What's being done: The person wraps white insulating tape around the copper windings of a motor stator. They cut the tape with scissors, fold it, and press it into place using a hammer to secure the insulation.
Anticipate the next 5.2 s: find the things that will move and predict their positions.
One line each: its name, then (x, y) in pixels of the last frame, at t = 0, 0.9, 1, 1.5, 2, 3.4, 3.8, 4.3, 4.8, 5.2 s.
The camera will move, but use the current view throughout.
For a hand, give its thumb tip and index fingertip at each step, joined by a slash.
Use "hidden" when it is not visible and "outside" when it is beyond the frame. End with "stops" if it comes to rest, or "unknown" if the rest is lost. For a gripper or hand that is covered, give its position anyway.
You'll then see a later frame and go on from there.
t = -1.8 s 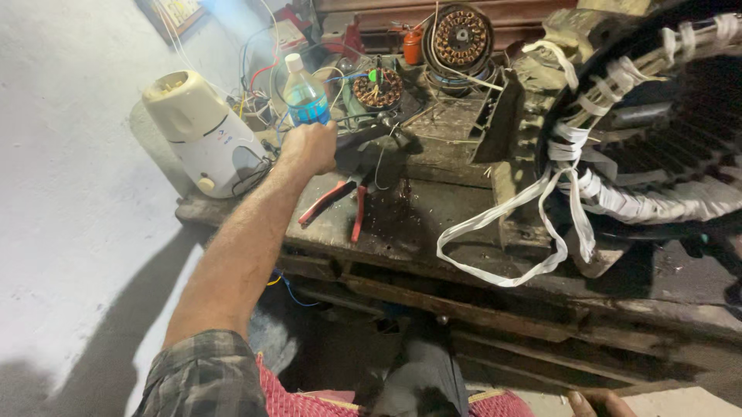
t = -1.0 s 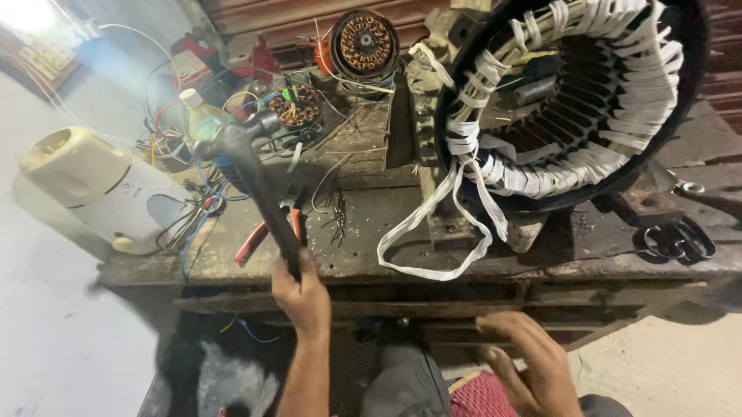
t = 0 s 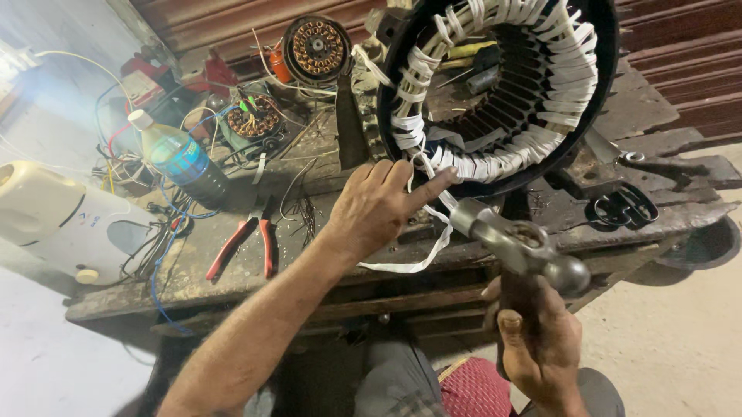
ball-peen hammer: (518, 292) (496, 205) (504, 195) (484, 219) (493, 240) (494, 227) (616, 301) (646, 256) (666, 257) (666, 257)
white insulating tape strip: (423, 226) (414, 203) (415, 204) (413, 203) (411, 202) (405, 214) (403, 212) (417, 211) (403, 214) (405, 213)
left hand: (403, 193)/(443, 171) (429, 206)/(428, 207) (434, 204)/(427, 207) (435, 206)/(426, 212) (416, 206)/(414, 206) (416, 209)/(415, 211) (419, 209)/(414, 209) (421, 230)/(435, 209) (382, 222)/(391, 191) (389, 209)/(400, 191)
right hand: (507, 311)/(514, 268) (518, 175)/(524, 132) (523, 172)/(537, 126) (494, 198)/(505, 152) (471, 236)/(470, 208) (492, 231)/(510, 188) (592, 289)/(599, 257) (505, 225)/(507, 211) (448, 182)/(452, 174) (438, 188)/(460, 179)

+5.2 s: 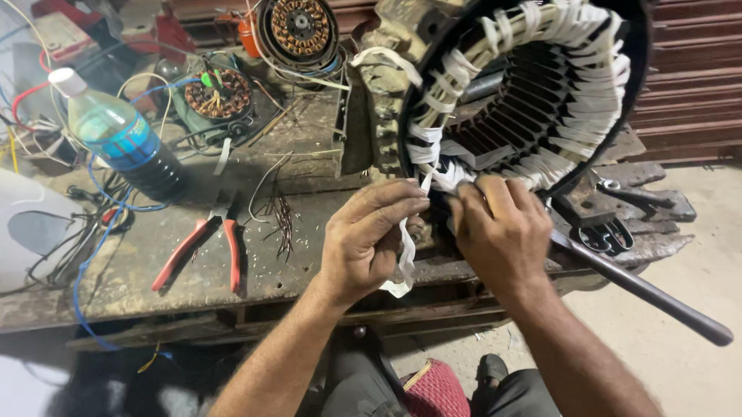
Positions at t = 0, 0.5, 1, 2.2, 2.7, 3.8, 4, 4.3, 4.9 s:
white insulating tape strip: (410, 220) (421, 218) (421, 176) (459, 222) (460, 175) (496, 185) (493, 180) (444, 195) (432, 274)
left hand: (404, 218)/(424, 201) (432, 224)/(444, 216) (403, 240)/(429, 233) (449, 208)/(463, 203) (451, 175)/(457, 161) (448, 189)/(419, 192) (440, 187)/(413, 188) (394, 277)/(387, 253) (441, 147)/(435, 143)
right hand: (449, 196)/(471, 189) (478, 168)/(463, 179) (489, 90)/(478, 120) (466, 205)/(451, 170) (473, 171)/(479, 164) (516, 113)/(503, 145) (535, 92)/(518, 126) (483, 240)/(478, 252) (370, 403)/(378, 365)

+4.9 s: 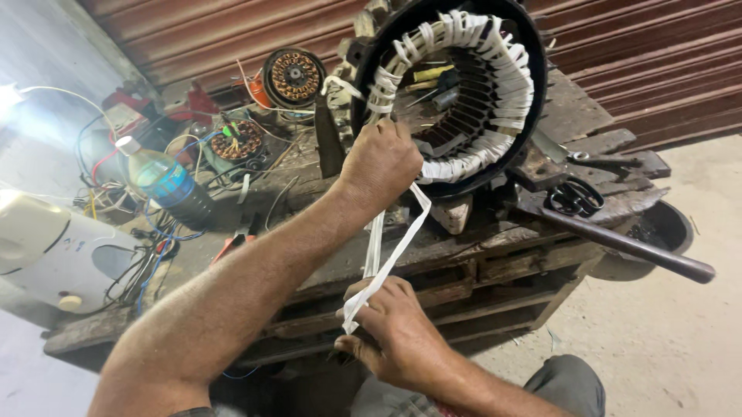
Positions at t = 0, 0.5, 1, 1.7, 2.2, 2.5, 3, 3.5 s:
white insulating tape strip: (388, 249) (411, 246) (410, 230) (399, 214) (425, 205) (366, 199) (325, 240) (261, 241)
left hand: (390, 154)/(385, 152) (354, 173)/(345, 154) (384, 186)/(370, 191) (368, 171)/(361, 176) (384, 196)/(373, 199) (346, 232)/(348, 227) (297, 352)/(311, 312) (190, 340)/(204, 320)
right hand: (341, 348)/(345, 317) (374, 353)/(369, 326) (384, 286)/(359, 277) (386, 177)/(393, 174) (380, 233)/(393, 233) (385, 221)/(393, 221) (380, 229)/(389, 217) (393, 234)/(393, 232)

